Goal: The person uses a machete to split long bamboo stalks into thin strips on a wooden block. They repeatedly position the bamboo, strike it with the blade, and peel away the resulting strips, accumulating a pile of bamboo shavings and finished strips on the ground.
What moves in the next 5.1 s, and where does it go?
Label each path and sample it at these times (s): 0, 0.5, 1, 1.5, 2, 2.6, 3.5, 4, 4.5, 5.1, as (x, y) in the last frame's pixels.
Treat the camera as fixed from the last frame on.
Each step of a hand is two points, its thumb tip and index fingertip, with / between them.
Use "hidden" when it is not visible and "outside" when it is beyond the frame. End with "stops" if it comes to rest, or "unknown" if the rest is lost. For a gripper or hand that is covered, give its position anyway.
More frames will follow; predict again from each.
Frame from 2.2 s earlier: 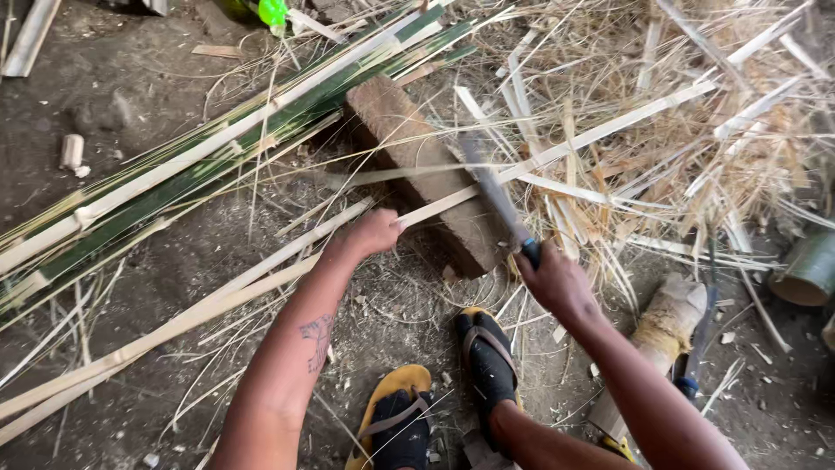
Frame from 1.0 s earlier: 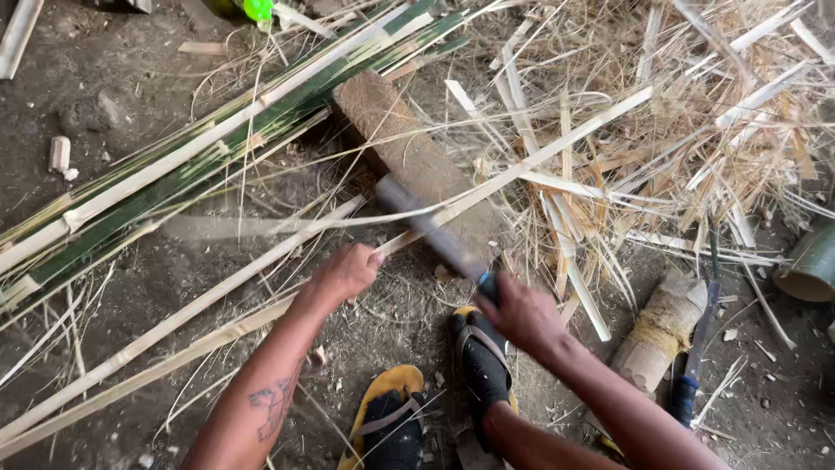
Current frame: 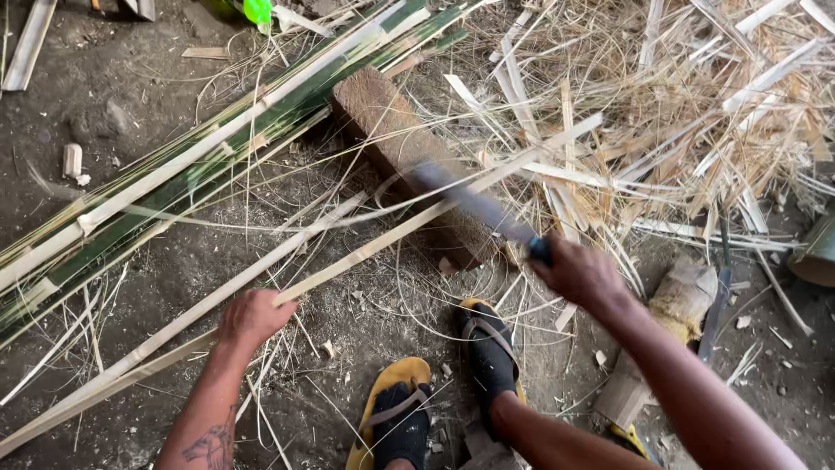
machete with dark handle and blue band: (493, 217) (439, 266) (557, 184) (432, 258) (436, 259) (573, 175) (431, 265) (438, 257) (464, 242) (454, 242)
long bamboo strip with green back: (241, 321) (276, 311) (256, 319) (321, 291) (265, 319) (230, 332) (317, 286) (312, 288) (277, 299) (312, 292)
left hand: (288, 304)/(277, 313) (328, 288)/(317, 303) (302, 297)/(294, 311) (356, 266)/(350, 281) (307, 300)/(300, 310) (272, 312)/(261, 327) (366, 254)/(362, 268) (364, 254)/(359, 267) (323, 279)/(317, 288) (364, 266)/(359, 281)
right hand: (534, 253)/(554, 247) (482, 313)/(502, 301) (574, 238)/(595, 245) (462, 309)/(487, 300) (487, 299)/(508, 285) (587, 227)/(611, 230) (470, 304)/(495, 290) (478, 301)/(502, 292) (509, 288)/(525, 280) (473, 300)/(502, 294)

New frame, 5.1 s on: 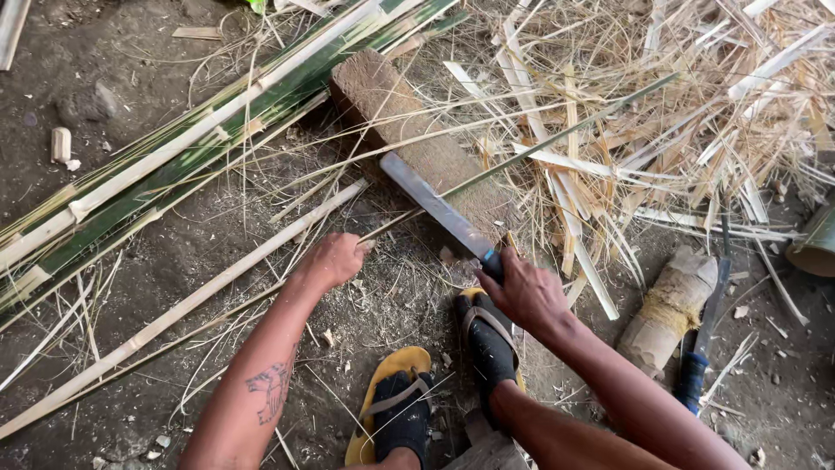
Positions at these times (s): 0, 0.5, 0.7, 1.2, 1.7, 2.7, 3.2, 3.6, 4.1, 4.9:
machete with dark handle and blue band: (453, 222) (536, 171) (509, 190) (559, 178) (503, 204) (574, 190) (535, 223) (513, 190) (405, 229) (480, 195)
long bamboo strip with green back: (307, 272) (263, 285) (281, 280) (274, 297) (254, 316) (196, 354) (105, 341) (115, 328) (90, 363) (157, 335)
bunch of thin bamboo slivers: (424, 137) (424, 137) (424, 137) (424, 137) (424, 137) (424, 137) (424, 137) (424, 137) (424, 137) (404, 147)
left hand: (360, 246)/(355, 261) (327, 254)/(313, 271) (405, 207)/(395, 223) (335, 257)/(327, 262) (316, 272)/(311, 276) (284, 297)/(272, 286) (315, 252)/(310, 249) (290, 241)/(286, 243) (248, 269)/(238, 257) (363, 157)/(349, 138)
right hand: (472, 281)/(501, 276) (548, 229)/(572, 233) (523, 251)/(542, 257) (568, 233)/(585, 238) (536, 256)/(553, 254) (568, 239)/(591, 252) (519, 276)/(549, 272) (502, 260)/(523, 251) (444, 283)/(458, 266) (490, 276)/(501, 250)

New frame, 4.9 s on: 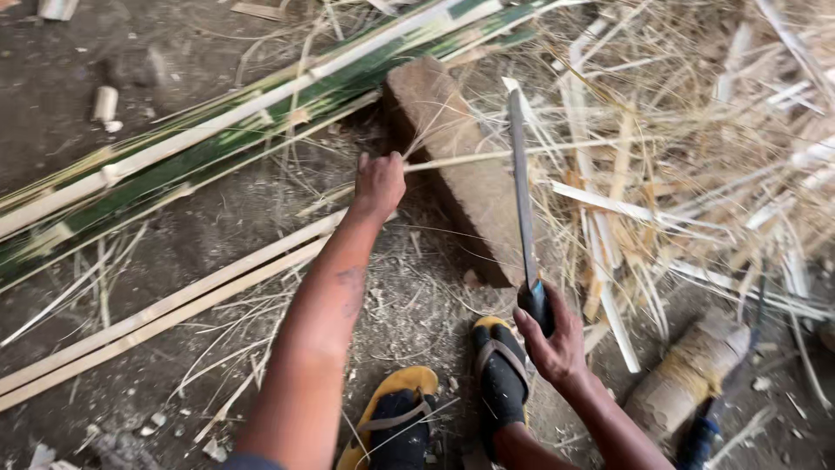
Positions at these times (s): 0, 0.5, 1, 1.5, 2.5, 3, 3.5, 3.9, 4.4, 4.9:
machete with dark handle and blue band: (526, 222) (534, 248) (551, 275) (387, 205) (551, 272) (602, 311) (507, 299) (545, 292) (564, 316) (601, 286)
long pale bamboo strip with nodes: hidden hidden hidden hidden (413, 142) (548, 216) (497, 226) (506, 212) stops
bunch of thin bamboo slivers: (457, 159) (531, 230) hidden hidden hidden hidden hidden hidden hidden hidden
left hand: (411, 159)/(399, 138) (483, 253)/(475, 259) (603, 171)/(700, 162) (282, 216)/(250, 191) (479, 121)/(459, 69) (660, 146)/(639, 178) (553, 197)/(542, 195) (432, 222)/(427, 222) (509, 278)/(498, 274) (826, 388)/outside
right hand: (522, 308)/(537, 281) (549, 306)/(557, 300) (547, 302)/(542, 315) (419, 267)/(430, 259) (508, 327)/(510, 327) (561, 351)/(563, 348) (498, 369)/(507, 361) (515, 363)/(523, 362) (550, 374)/(563, 366) (546, 369)/(551, 373)

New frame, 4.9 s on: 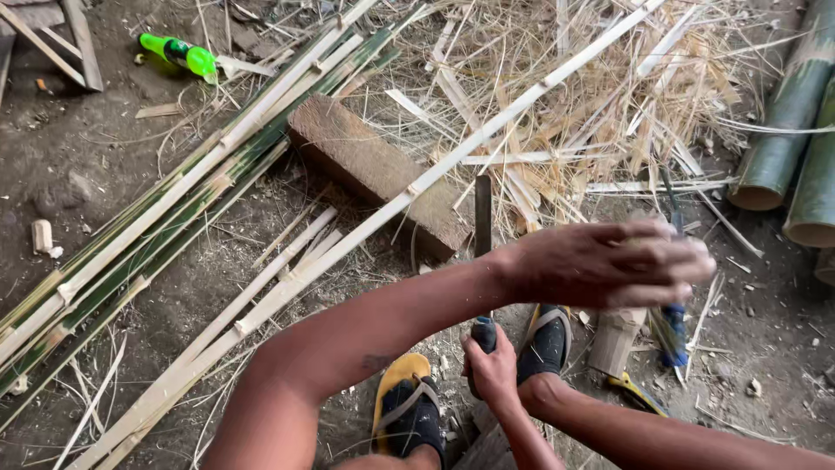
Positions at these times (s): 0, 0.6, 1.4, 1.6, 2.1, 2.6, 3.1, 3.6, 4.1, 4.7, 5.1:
machete with dark handle and blue band: (483, 245) (497, 266) (473, 279) (497, 268) (466, 271) (463, 270) (432, 251) (375, 239) (340, 272) (351, 249) (356, 243)
long pale bamboo strip with nodes: (385, 215) (385, 215) (385, 215) (385, 215) (385, 215) (417, 209) (469, 140) (474, 114) (467, 124) (454, 129) (457, 130)
left hand: (627, 254)/(688, 275) (447, 332)/(433, 325) (403, 246)/(403, 247) (431, 217)/(439, 219) (274, 323)/(241, 285) (398, 220)/(371, 177) (319, 280)/(306, 267) (281, 246)/(271, 240) (418, 176)/(402, 161) (405, 166)/(407, 161) (410, 163)/(411, 159)
right hand: (464, 334)/(471, 336) (475, 319)/(481, 323) (466, 332)/(475, 331) (474, 330)/(483, 328) (454, 337)/(463, 335) (448, 330)/(457, 329) (427, 321)/(436, 306) (385, 283)/(390, 278) (382, 316)/(383, 308) (379, 286)/(383, 284) (352, 297)/(359, 297)

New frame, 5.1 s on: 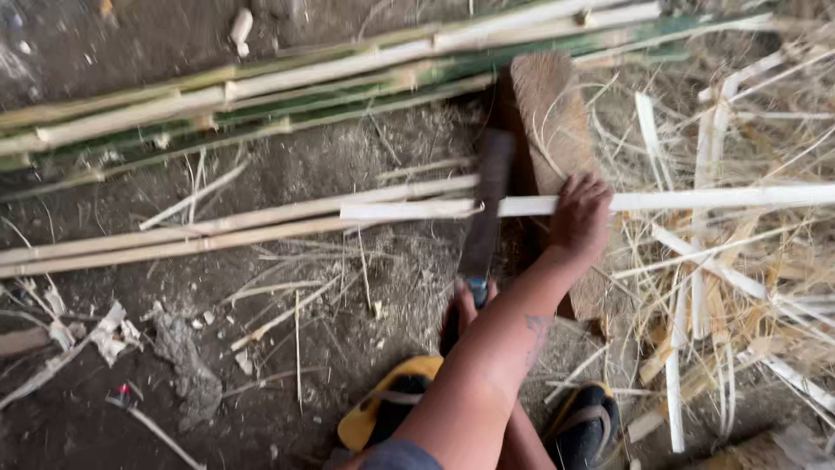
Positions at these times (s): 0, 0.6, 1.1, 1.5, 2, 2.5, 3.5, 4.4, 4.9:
machete with dark handle and blue band: (480, 242) (344, 260) (499, 237) (501, 239) (400, 247) (399, 237) (518, 228) (410, 237) (493, 238)
long pale bamboo strip with nodes: (691, 200) (691, 200) (697, 193) (693, 196) (686, 187) (683, 180) (695, 189) stops
right hand: (438, 288)/(444, 291) (354, 308)/(368, 302) (480, 298)/(488, 297) (463, 293)/(472, 295) (395, 292)/(402, 293) (378, 289)/(386, 289) (491, 308)/(499, 309) (392, 282)/(401, 286) (460, 304)/(464, 301)

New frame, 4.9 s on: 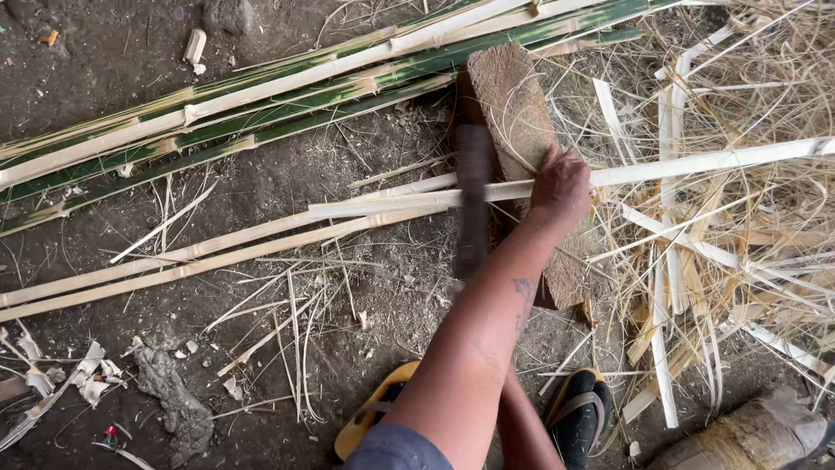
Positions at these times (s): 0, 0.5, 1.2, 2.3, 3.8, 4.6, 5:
machete with dark handle and blue band: (472, 235) (359, 255) (419, 244) (452, 236) (491, 203) (356, 247) (341, 258)
long pale bamboo strip with nodes: (665, 168) (665, 165) (669, 161) (672, 156) (669, 142) (658, 152) (670, 151)
left hand: (577, 181)/(577, 185) (585, 174)/(585, 181) (566, 188)/(564, 175) stops
right hand: (445, 303)/(450, 299) (383, 308)/(391, 302) (429, 312)/(433, 310) (409, 313)/(412, 299) (476, 282)/(481, 272) (365, 299)/(379, 289) (357, 304)/(369, 294)

